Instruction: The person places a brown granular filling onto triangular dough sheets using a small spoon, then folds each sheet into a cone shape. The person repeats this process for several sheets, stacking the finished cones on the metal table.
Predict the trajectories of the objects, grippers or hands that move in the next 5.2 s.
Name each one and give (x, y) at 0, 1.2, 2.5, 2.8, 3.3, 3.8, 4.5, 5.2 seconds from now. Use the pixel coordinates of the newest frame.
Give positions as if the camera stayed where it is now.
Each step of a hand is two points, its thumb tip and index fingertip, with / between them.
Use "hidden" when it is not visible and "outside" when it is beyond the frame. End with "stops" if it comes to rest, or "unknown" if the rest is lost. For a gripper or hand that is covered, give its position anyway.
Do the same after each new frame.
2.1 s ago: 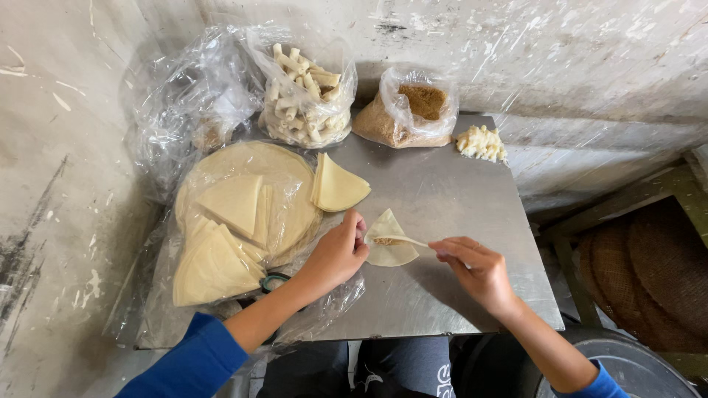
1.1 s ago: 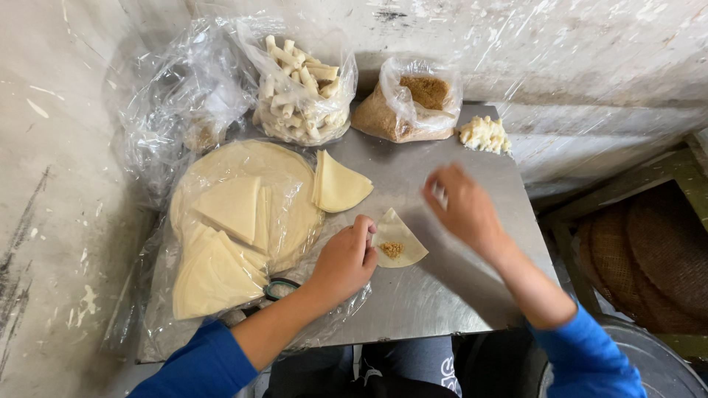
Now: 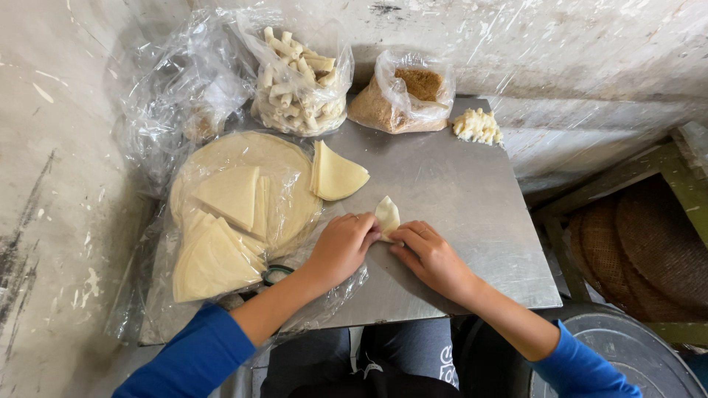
dough sheet with brown filling: (386, 220) (385, 219) (388, 247) (388, 225) (396, 165) hidden hidden hidden
small stack of triangular dough sheets: (335, 175) (335, 175) (335, 175) (335, 175) (335, 175) (342, 171) (386, 168) (396, 178)
left hand: (380, 234)/(373, 232) (380, 231)/(373, 226) (380, 225)/(370, 201) (378, 212)/(372, 191) (379, 224)/(373, 187) (340, 181)/(319, 144) (375, 170)/(361, 150) (380, 169)/(390, 174)
right hand: (394, 252)/(392, 236) (397, 229)/(396, 225) (415, 269)/(398, 242) (415, 236)/(392, 204) (418, 173)/(420, 158) (336, 79)/(335, 61) (405, 175)/(409, 150) (399, 203)/(402, 187)

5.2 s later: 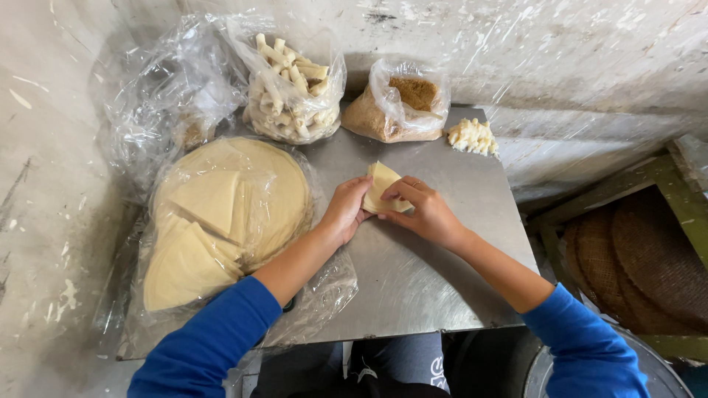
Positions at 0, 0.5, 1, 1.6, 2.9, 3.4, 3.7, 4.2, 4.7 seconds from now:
small stack of triangular dough sheets: (383, 188) (380, 192) (384, 189) (360, 171) (384, 183) (351, 168) (352, 167) (359, 170) (373, 177)
single triangular dough sheet: hidden (382, 203) (448, 154) (407, 180) (404, 171) stops
single triangular dough sheet: hidden hidden hidden hidden (404, 177) (419, 163) (402, 193) (404, 193) (395, 206)
left hand: (367, 178)/(378, 183) (369, 177)/(380, 183) (374, 192)/(364, 173) (353, 181)/(346, 147) (386, 192)/(362, 146) (347, 175)/(320, 144) (348, 176)/(323, 145) (352, 174)/(331, 145) (359, 174)/(344, 145)
right hand: (384, 214)/(387, 198) (391, 198)/(387, 197) (465, 146)/(462, 148) (417, 201)/(401, 189) (419, 178)/(413, 175) (427, 179)/(418, 169) (419, 202)/(394, 186) (414, 209)/(395, 196) (402, 209)/(397, 189)

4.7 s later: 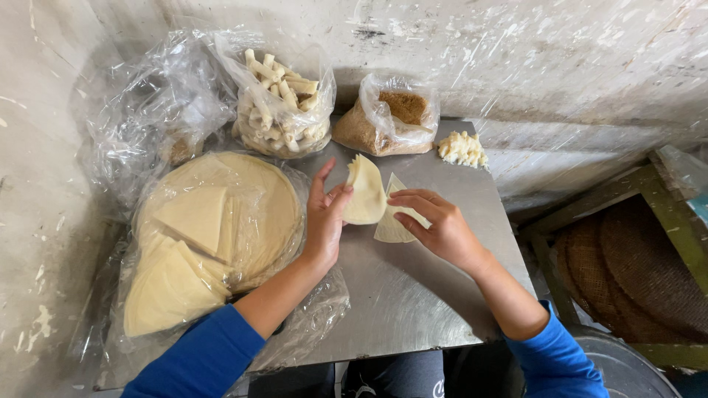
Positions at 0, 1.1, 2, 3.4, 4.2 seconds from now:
small stack of triangular dough sheets: (364, 191) (376, 193) (338, 185) stops
single triangular dough sheet: hidden hidden (418, 176) (387, 229) (391, 225)
left hand: (351, 188)/(334, 159) (367, 199)/(353, 161) (337, 193)/(314, 166) (335, 195)/(337, 171) (339, 196)/(341, 174)
right hand: (394, 223)/(388, 204) (380, 228)/(383, 215) (446, 166)/(441, 161) (403, 202)/(407, 199) (406, 201)/(413, 202)

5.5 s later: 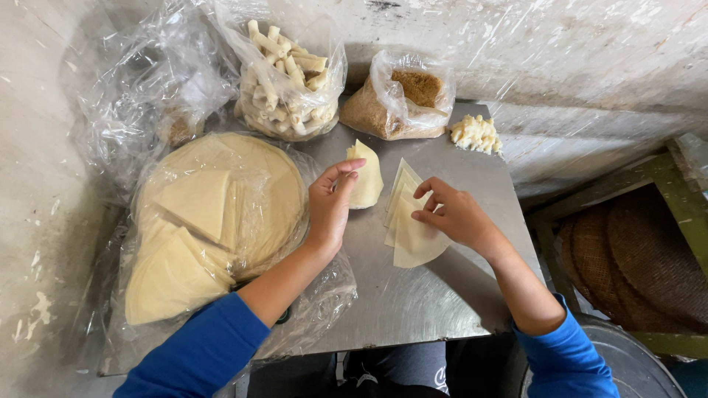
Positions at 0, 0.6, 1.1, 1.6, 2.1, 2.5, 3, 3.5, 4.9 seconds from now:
small stack of triangular dough sheets: (364, 177) (364, 176) (363, 174) (345, 175) stops
left hand: (355, 173)/(363, 164) (354, 175)/(362, 165) (352, 180)/(357, 158) (377, 188)/(367, 155) (384, 197)/(386, 171) (391, 204)/(395, 185) (405, 220)/(397, 185) (405, 236)/(392, 190) (405, 237)/(390, 189)
right hand: (414, 216)/(419, 200) (418, 215)/(424, 201) (516, 148)/(521, 140) (511, 168)/(497, 141) (513, 178)/(488, 152) (511, 172)/(486, 146) (475, 169)/(462, 159) (436, 209)/(415, 208) (404, 172)/(422, 161)

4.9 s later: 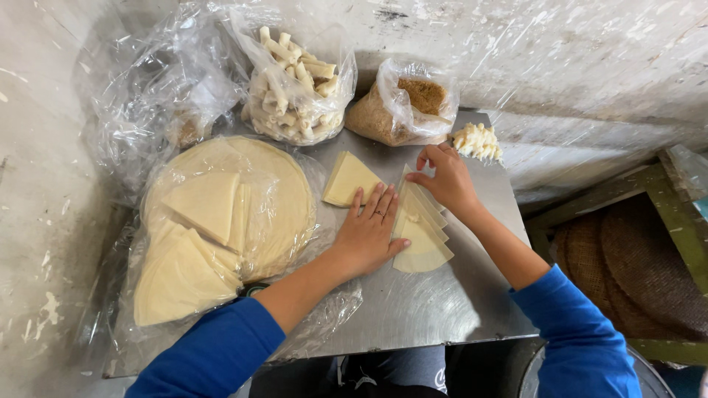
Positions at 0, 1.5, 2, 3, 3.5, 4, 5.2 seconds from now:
right hand: (407, 178)/(424, 168) (409, 232)/(425, 193) (427, 224)/(436, 188) (412, 220)/(432, 194) (429, 206)/(439, 179) (413, 183)/(431, 160) (413, 219)/(434, 200)

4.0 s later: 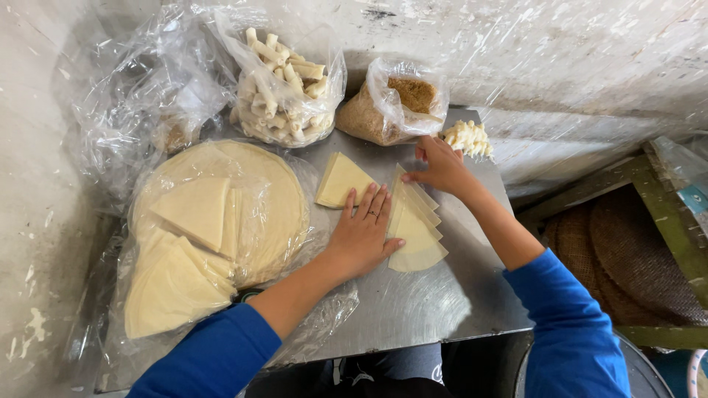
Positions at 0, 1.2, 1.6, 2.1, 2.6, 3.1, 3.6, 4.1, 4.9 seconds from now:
right hand: (403, 181)/(421, 158) (405, 218)/(425, 197) (412, 221)/(428, 191) (389, 185)/(416, 159) (400, 227)/(421, 202) (391, 167)/(415, 148) (402, 235)/(421, 195) (430, 214)/(439, 178) (393, 185)/(419, 167)

